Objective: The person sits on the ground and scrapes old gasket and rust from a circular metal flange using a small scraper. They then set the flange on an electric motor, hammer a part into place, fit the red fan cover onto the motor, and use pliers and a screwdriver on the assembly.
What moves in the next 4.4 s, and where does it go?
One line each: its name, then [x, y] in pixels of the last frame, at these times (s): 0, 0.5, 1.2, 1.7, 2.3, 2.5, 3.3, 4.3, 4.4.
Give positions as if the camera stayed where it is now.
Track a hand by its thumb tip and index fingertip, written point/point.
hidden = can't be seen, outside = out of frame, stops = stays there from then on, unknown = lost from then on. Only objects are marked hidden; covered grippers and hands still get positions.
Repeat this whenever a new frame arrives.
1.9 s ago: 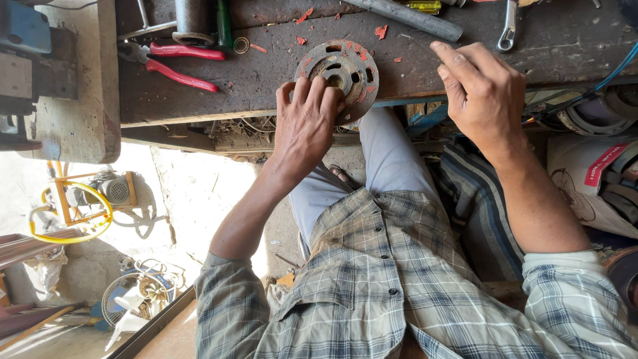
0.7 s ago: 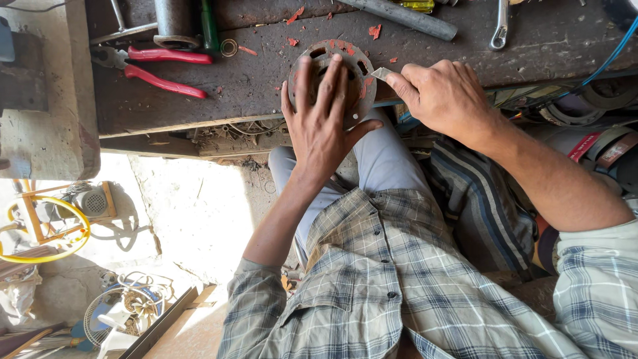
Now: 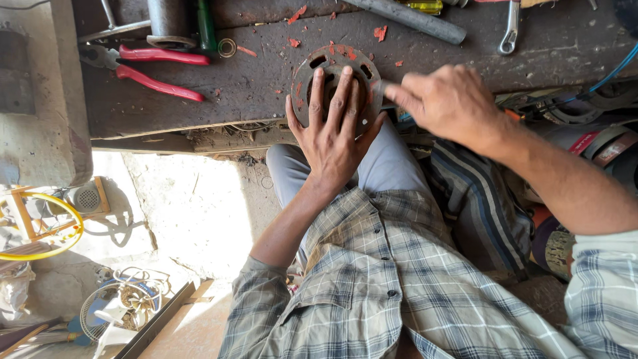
round slotted metal flange: [337, 88] [342, 96] [370, 105] [361, 95] [390, 84] stops
small metal scraper blade: [379, 89] [402, 87] [464, 49] [452, 25] hidden hidden hidden hidden hidden
electric pump motor on base: [12, 70] [12, 70] [12, 70] [12, 70] [12, 70] [12, 70] [91, 79] outside outside
left hand: [381, 114]/[355, 81] [396, 137]/[374, 90] [401, 113]/[399, 107] [346, 83]/[339, 77] [117, 79]/[100, 55] outside outside unknown
right hand: [387, 96]/[421, 106] [411, 99]/[428, 111] [466, 64]/[485, 78] [452, 35]/[474, 40] outside outside outside outside outside

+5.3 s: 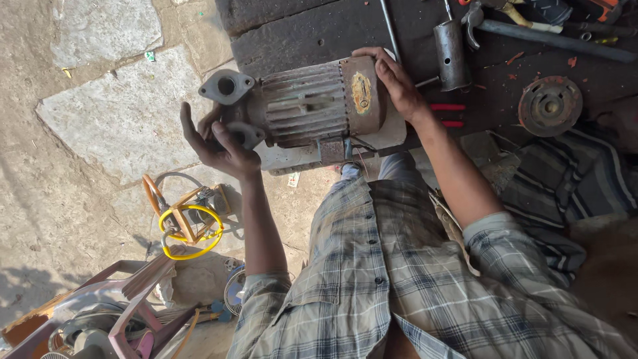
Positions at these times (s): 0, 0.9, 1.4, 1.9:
electric pump motor on base: [304, 105] [315, 119] [317, 118] [342, 97]
left hand: [216, 125]/[186, 108] [234, 15]/[264, 32] [262, 59]/[264, 39] [409, 145]/[347, 160]
right hand: [380, 68]/[359, 62] [354, 188]/[360, 132] [370, 162]/[370, 144] [423, 131]/[420, 120]

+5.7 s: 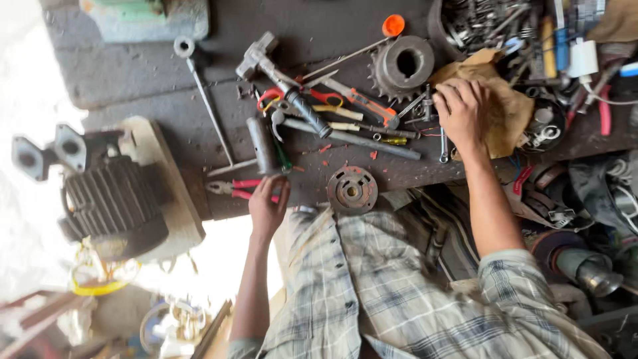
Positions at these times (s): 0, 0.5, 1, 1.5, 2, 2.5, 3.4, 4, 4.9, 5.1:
green-handled screwdriver: hidden hidden hidden [336, 191] [310, 206] [280, 223] [186, 227] [183, 211] [201, 207] [206, 198]
pale yellow-handled pliers: [329, 116] [329, 116] [329, 116] [329, 116] [329, 116] [314, 100] [258, 143] [225, 155] [232, 169] [235, 150]
small sledgehammer with black grip: [285, 86] [285, 86] [285, 86] [285, 86] [285, 86] [334, 57] [211, 90] stops
left hand: [288, 186]/[285, 179] [329, 198]/[326, 192] [315, 188]/[296, 177] [332, 183]/[326, 189] [346, 194]/[339, 198] [282, 205]/[276, 223] [183, 207]/[180, 222] [184, 197]/[174, 203] [200, 195]/[190, 200] [206, 193]/[192, 193]

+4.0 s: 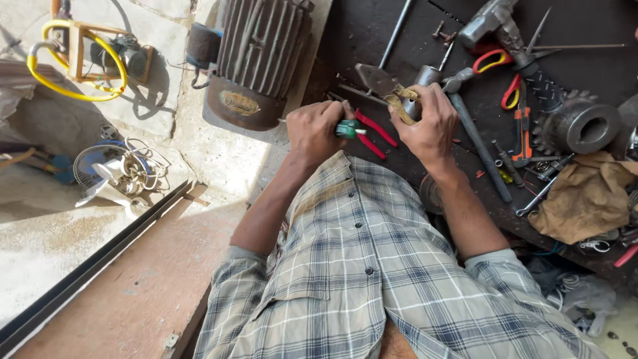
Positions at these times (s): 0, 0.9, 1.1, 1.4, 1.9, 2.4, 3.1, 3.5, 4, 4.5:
green-handled screwdriver: [344, 129] [348, 131] [362, 128] [364, 104] [354, 96] [352, 95] [339, 71] [334, 61] [329, 55] [326, 51]
pale yellow-handled pliers: [394, 97] [390, 115] [412, 103] [425, 103] [417, 104] [419, 99] [421, 64] [466, 24] [383, 52] outside
left hand: [351, 116]/[346, 117] [353, 120]/[348, 120] [362, 122]/[358, 116] [363, 91]/[356, 89] [368, 76]/[344, 87] [368, 78]/[340, 87] [346, 49]/[329, 65] [336, 43]/[323, 56] [330, 37]/[318, 47] [327, 33]/[314, 48]
right hand: [391, 108]/[411, 93] [397, 127]/[382, 117] [414, 122]/[392, 103] [426, 121]/[402, 92] [415, 122]/[398, 98] [416, 118]/[400, 92] [398, 95]/[411, 46] [389, 71]/[395, 15] [377, 76]/[373, 19] [416, 45]/[415, 10]

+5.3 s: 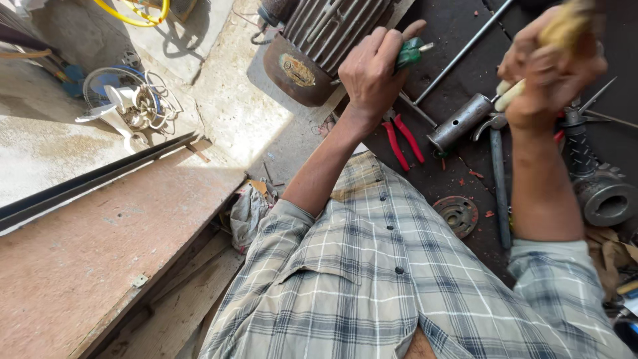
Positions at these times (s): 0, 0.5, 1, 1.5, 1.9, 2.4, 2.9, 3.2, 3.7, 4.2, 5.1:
green-handled screwdriver: [407, 54] [407, 55] [406, 49] [400, 50] [400, 47] [400, 49] [397, 41] [395, 36] [397, 31] [395, 34] [383, 28]
pale yellow-handled pliers: [561, 32] [482, 56] [596, 33] [450, 63] [549, 25] [464, 55] [448, 45] [449, 47] [449, 38] outside [443, 23]
left hand: [410, 39]/[403, 39] [414, 37]/[402, 39] [410, 29]/[396, 39] [405, 30]/[392, 44] [402, 32]/[397, 30] [400, 27]/[392, 33] [401, 18]/[387, 35] [408, 13]/[389, 23] [395, 16]/[391, 15] [389, 21]/[390, 16] [383, 13]/[378, 13]
right hand: [495, 66]/[500, 27] [474, 78]/[481, 43] [592, 55]/[561, 46] [489, 74]/[497, 38] [491, 61]/[503, 26] [455, 71]/[467, 18] [476, 60]/[472, 14] [471, 43]/[479, 1] [450, 56]/outside [454, 41]/outside [470, 30]/outside

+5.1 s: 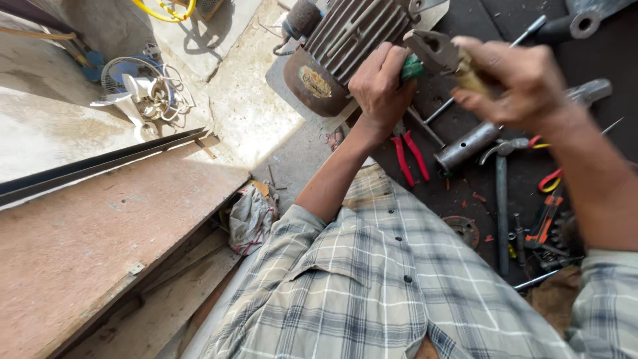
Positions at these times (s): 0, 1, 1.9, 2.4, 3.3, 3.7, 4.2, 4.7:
green-handled screwdriver: [411, 68] [405, 59] [393, 58] [386, 55] [387, 53] [408, 64] [419, 142] [385, 138]
pale yellow-handled pliers: [465, 70] [591, 27] [450, 54] [440, 46] outside [546, 37] [489, 138] [465, 146]
left hand: [411, 55]/[408, 55] [402, 46]/[408, 38] [397, 53]/[394, 40] [388, 50]/[385, 41] [388, 42]/[382, 40] [418, 46]/[400, 63] [434, 132]/[417, 125] [398, 132]/[382, 124]
right hand: [488, 79]/[499, 28] [476, 73]/[485, 13] [481, 58]/[491, 21] [447, 66]/[444, 13] [468, 43]/outside [535, 55]/[542, 6] [487, 144]/[490, 119] [459, 151]/[463, 129]

